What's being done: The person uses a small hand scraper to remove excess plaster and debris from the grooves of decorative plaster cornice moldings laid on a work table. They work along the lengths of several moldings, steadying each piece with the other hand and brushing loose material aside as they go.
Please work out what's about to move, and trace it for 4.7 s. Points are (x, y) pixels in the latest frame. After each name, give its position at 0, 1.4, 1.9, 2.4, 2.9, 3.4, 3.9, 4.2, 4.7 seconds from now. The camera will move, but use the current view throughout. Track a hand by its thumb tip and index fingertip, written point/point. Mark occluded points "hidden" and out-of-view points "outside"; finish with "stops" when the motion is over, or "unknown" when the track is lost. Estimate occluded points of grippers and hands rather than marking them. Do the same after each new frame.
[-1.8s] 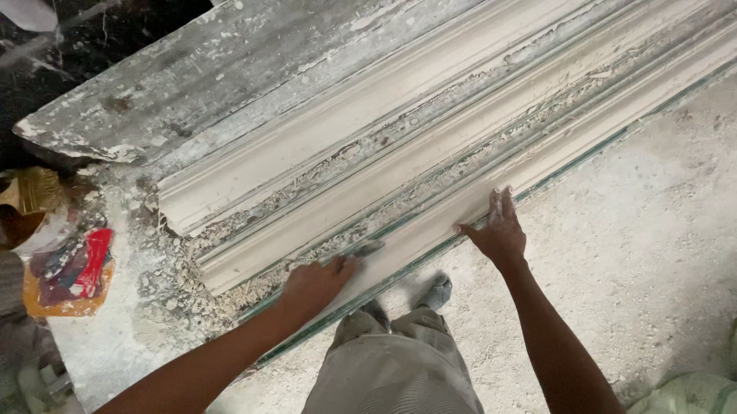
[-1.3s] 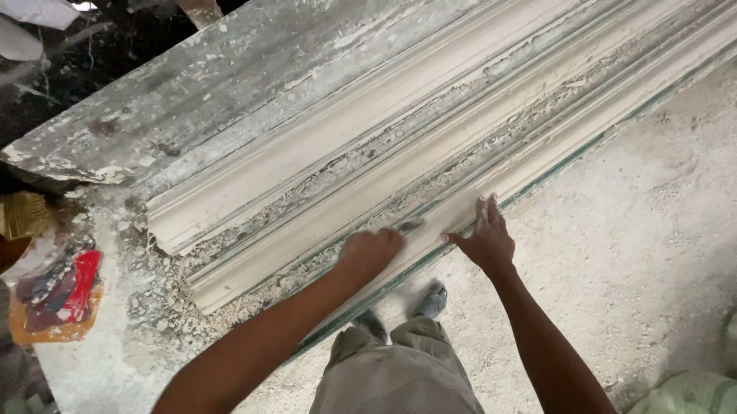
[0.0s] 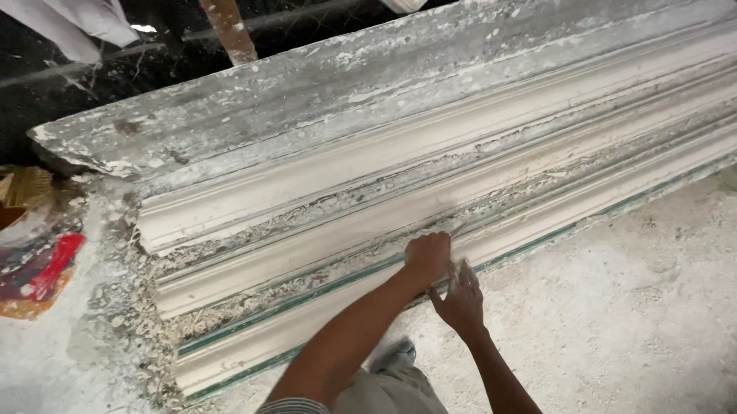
small dark metal scraper: (450, 235) (486, 233) (411, 254) (487, 227) (398, 274) (555, 206) (494, 232) (501, 226) (537, 210)
flat plaster-coated scraping plate: (453, 276) (489, 262) (521, 260) (517, 258) (573, 237) (569, 239) (578, 221) (589, 218) (591, 217)
left hand: (443, 250)/(440, 245) (462, 251)/(465, 246) (394, 272)/(400, 256) (476, 240)/(484, 226) (354, 293)/(380, 277) (536, 218)/(540, 214) (473, 246)/(485, 238) (473, 240)/(489, 231) (522, 219)/(525, 218)
right hand: (427, 288)/(452, 259) (463, 269)/(501, 248) (501, 266)/(521, 246) (499, 268)/(529, 247) (551, 246)/(586, 225) (557, 248)/(574, 230) (558, 233)/(591, 209) (569, 230)/(600, 204) (574, 229)/(603, 203)

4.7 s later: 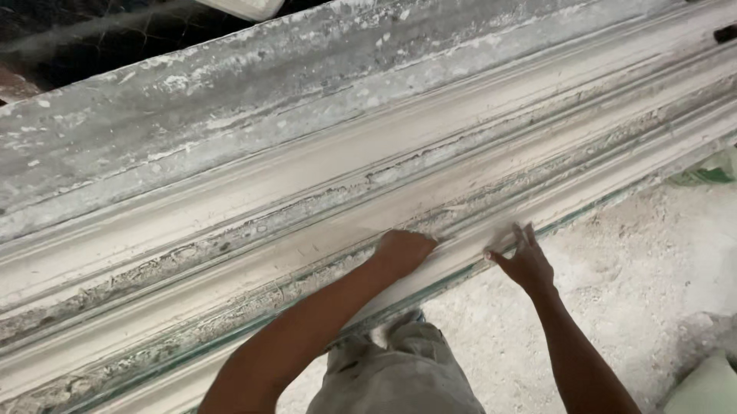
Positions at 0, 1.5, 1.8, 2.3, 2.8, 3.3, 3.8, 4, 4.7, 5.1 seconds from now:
small dark metal scraper: (440, 240) (466, 238) (375, 277) (480, 206) (453, 218) (417, 251) (456, 228) (432, 241) (487, 203) (507, 201)
flat plaster-coated scraping plate: (504, 241) (507, 242) (501, 247) (488, 248) (549, 205) (557, 204) (561, 205) (559, 205) (560, 206) (567, 205)
left hand: (423, 251)/(428, 249) (441, 253)/(443, 251) (335, 308)/(354, 284) (462, 216)/(460, 216) (441, 229)/(437, 225) (388, 273)/(402, 253) (427, 246)/(441, 230) (410, 258)/(423, 242) (475, 217)/(465, 214) (485, 214)/(498, 203)
right hand: (485, 256)/(518, 224) (485, 259)/(519, 227) (481, 261)/(513, 230) (475, 261)/(496, 232) (528, 222)/(565, 189) (534, 223)/(570, 190) (538, 222)/(574, 189) (538, 221)/(573, 190) (538, 223)/(577, 190) (540, 222)/(583, 190)

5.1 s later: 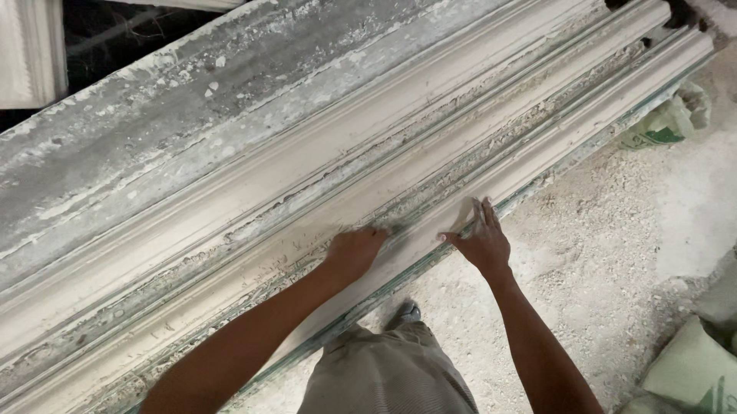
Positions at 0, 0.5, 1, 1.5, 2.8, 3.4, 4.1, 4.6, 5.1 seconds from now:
small dark metal scraper: (390, 230) (432, 206) (369, 255) (396, 232) (438, 194) (482, 162) (434, 198) (467, 171) (465, 182)
flat plaster-coated scraping plate: (464, 217) (465, 221) (464, 224) (461, 226) (462, 222) (540, 166) (541, 165) (548, 159) (573, 136)
left hand: (368, 249)/(382, 233) (411, 223)/(413, 220) (329, 285)/(349, 264) (367, 254)/(379, 236) (427, 210)/(429, 199) (471, 182)/(464, 178) (424, 218)/(413, 208) (453, 197)/(456, 175) (451, 207)/(450, 198)
right hand: (439, 241)/(479, 198) (438, 241)/(482, 200) (434, 245)/(478, 205) (433, 247)/(477, 208) (453, 240)/(471, 208) (533, 164)/(537, 163) (524, 181)/(561, 149) (567, 150)/(571, 153) (558, 143)/(589, 117)

